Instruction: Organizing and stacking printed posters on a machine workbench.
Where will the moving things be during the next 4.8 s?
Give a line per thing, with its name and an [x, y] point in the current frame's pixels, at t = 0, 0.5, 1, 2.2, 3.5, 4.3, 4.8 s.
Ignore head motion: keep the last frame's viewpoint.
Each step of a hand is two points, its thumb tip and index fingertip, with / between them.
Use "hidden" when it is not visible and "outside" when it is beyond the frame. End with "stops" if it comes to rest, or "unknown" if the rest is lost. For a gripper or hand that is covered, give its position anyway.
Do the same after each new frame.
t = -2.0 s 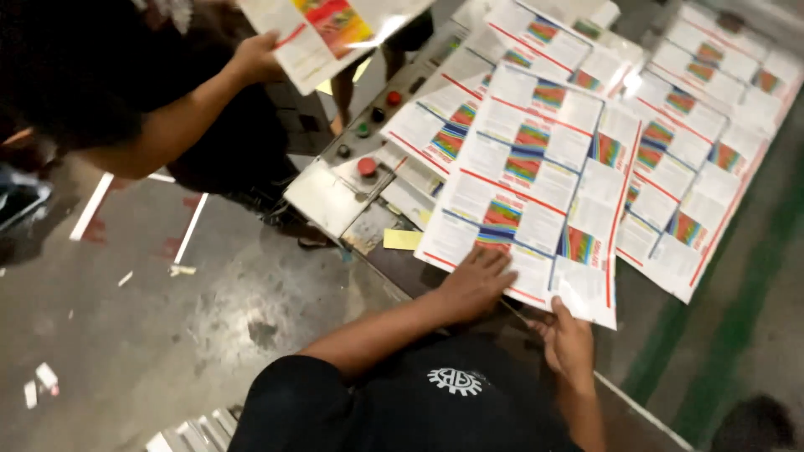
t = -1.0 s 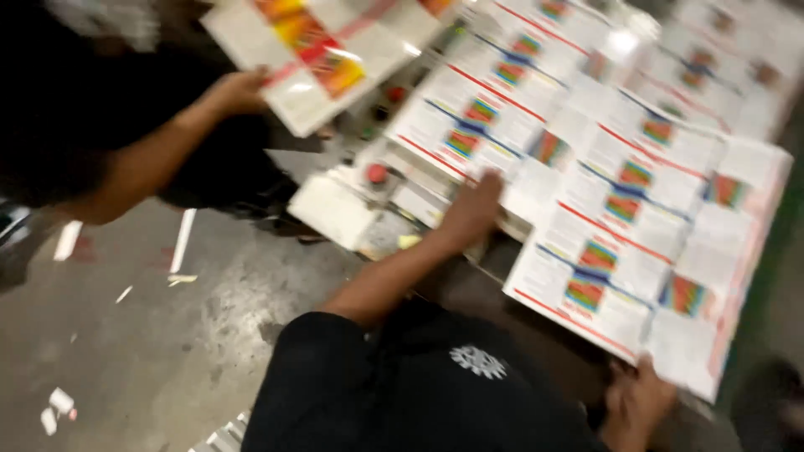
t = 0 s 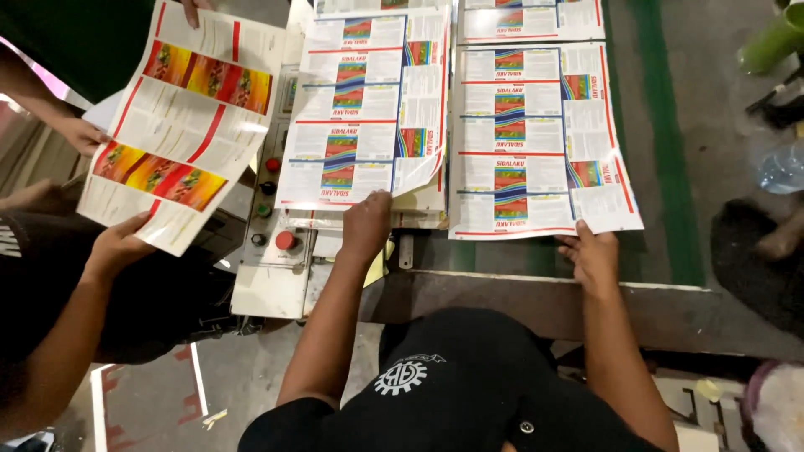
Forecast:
white SIDALAKU printed sheet: [540, 141] [536, 115] [539, 76] [480, 60] [480, 60] hidden hidden
white SIDALAKU printed sheet: [364, 110] [362, 116] [365, 114] [533, 181] [528, 106] [528, 106] hidden
white SIDALAKU printed sheet: hidden hidden hidden [354, 131] [396, 143] [491, 177] [543, 196]
white SIDALAKU printed sheet: hidden hidden hidden hidden [193, 185] [193, 185] [284, 111]
left hand: [382, 204]/[387, 202] [386, 202]/[388, 203] [387, 204]/[389, 204] [391, 224]/[377, 207] [457, 233]/[459, 218] [393, 223]/[385, 201] [381, 207]/[377, 209]
right hand: [579, 223]/[578, 217] [540, 250]/[540, 236] [512, 181]/[530, 155] [627, 282]/[627, 270] [518, 247]/[512, 232] unknown

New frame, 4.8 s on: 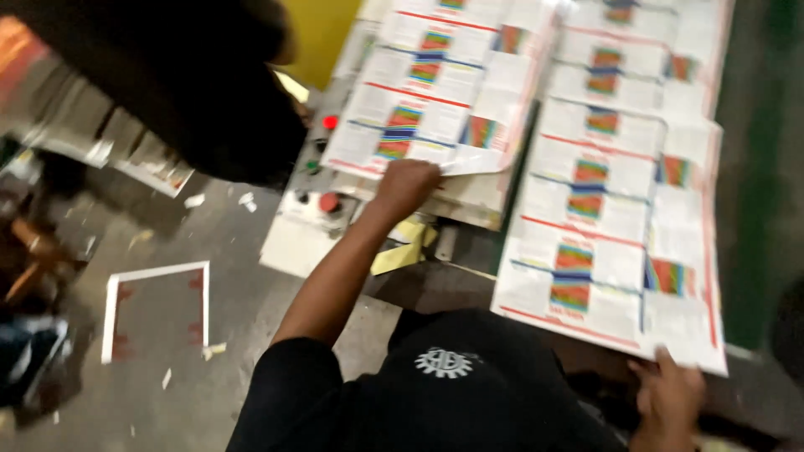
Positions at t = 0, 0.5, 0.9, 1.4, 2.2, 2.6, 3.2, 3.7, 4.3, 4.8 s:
white SIDALAKU printed sheet: [612, 226] [624, 198] [683, 92] [683, 92] [683, 92] [683, 92] [683, 92] [683, 92] [683, 92] hidden
white SIDALAKU printed sheet: [440, 75] [502, 68] [503, 77] [521, 181] [608, 247] [671, 236] [735, 218] [691, 178] stops
white SIDALAKU printed sheet: hidden hidden hidden [435, 102] [435, 102] [592, 64] [602, 83] [581, 94] [529, 165] [588, 192]
left hand: [439, 185]/[434, 185] [443, 182]/[443, 179] [442, 174]/[447, 163] [520, 273]/[529, 252] [451, 207]/[452, 199] [465, 154]/[462, 153] [463, 192]/[472, 183] [470, 204]/[478, 194] [470, 235]/[469, 226] [310, 178]/[305, 185]
right hand: [660, 353]/[673, 340] [640, 315]/[646, 306] [632, 317]/[642, 307] [577, 276]/[570, 269] [664, 355]/[672, 336] [662, 388]/[670, 376] [665, 371]/[665, 363] [660, 352]/[672, 347] [586, 286]/[584, 277] [651, 335]/[658, 326]

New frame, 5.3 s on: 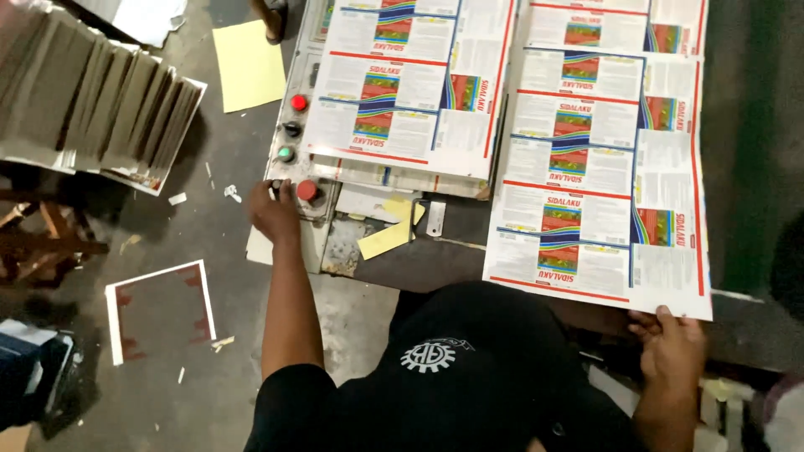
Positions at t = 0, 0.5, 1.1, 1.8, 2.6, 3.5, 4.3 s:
white SIDALAKU printed sheet: [597, 176] [633, 161] [672, 140] [797, 50] [797, 50] hidden hidden
white SIDALAKU printed sheet: [412, 69] [412, 69] [412, 69] [412, 69] [434, 39] [615, 144] [614, 68]
left hand: [288, 183]/[273, 185] [286, 184]/[272, 186] [337, 167]/[315, 151] [410, 172]/[406, 166] [433, 130]/[431, 122] [428, 181]/[417, 147] [411, 165]/[410, 159]
right hand: [661, 307]/[665, 293] [663, 297]/[663, 286] [651, 265]/[649, 261] [614, 259]/[614, 241] [541, 233]/[534, 214] [652, 267]/[648, 259] [635, 196]/[634, 186]

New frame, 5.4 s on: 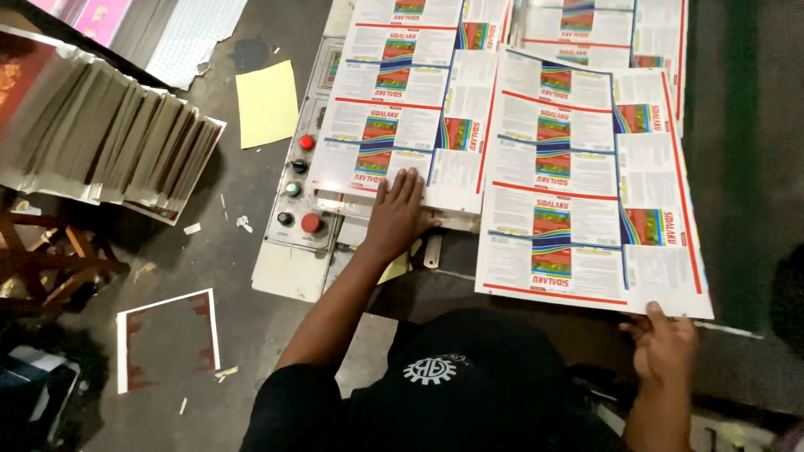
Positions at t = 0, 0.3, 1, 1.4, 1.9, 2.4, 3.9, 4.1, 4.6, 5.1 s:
white SIDALAKU printed sheet: [587, 182] [600, 192] [592, 152] [625, 110] [625, 110] [625, 110] hidden hidden hidden hidden
white SIDALAKU printed sheet: [408, 94] [408, 94] [410, 104] [452, 134] [497, 168] [586, 192] [505, 142] [505, 142] [505, 142] hidden
white SIDALAKU printed sheet: hidden hidden hidden [361, 112] [361, 112] [361, 112] [382, 154] [403, 176] [497, 188] [575, 198]
white SIDALAKU printed sheet: hidden hidden hidden hidden hidden hidden [199, 167] [199, 167] [199, 167] [286, 164]
left hand: [437, 220]/[418, 178] [415, 203]/[414, 174] [406, 181]/[404, 180] [483, 243]/[482, 233] [448, 219]/[448, 209] [413, 208]/[411, 189] [470, 243]/[475, 230] [492, 277]/[488, 261] [408, 214]/[393, 192] [400, 206]/[402, 202]
right hand: [651, 305]/[658, 290] [659, 317]/[665, 306] [637, 274]/[638, 262] [556, 264]/[551, 249] [590, 266]/[585, 258] [658, 311]/[656, 300] [556, 245]/[553, 230] [521, 249]/[514, 250] unknown

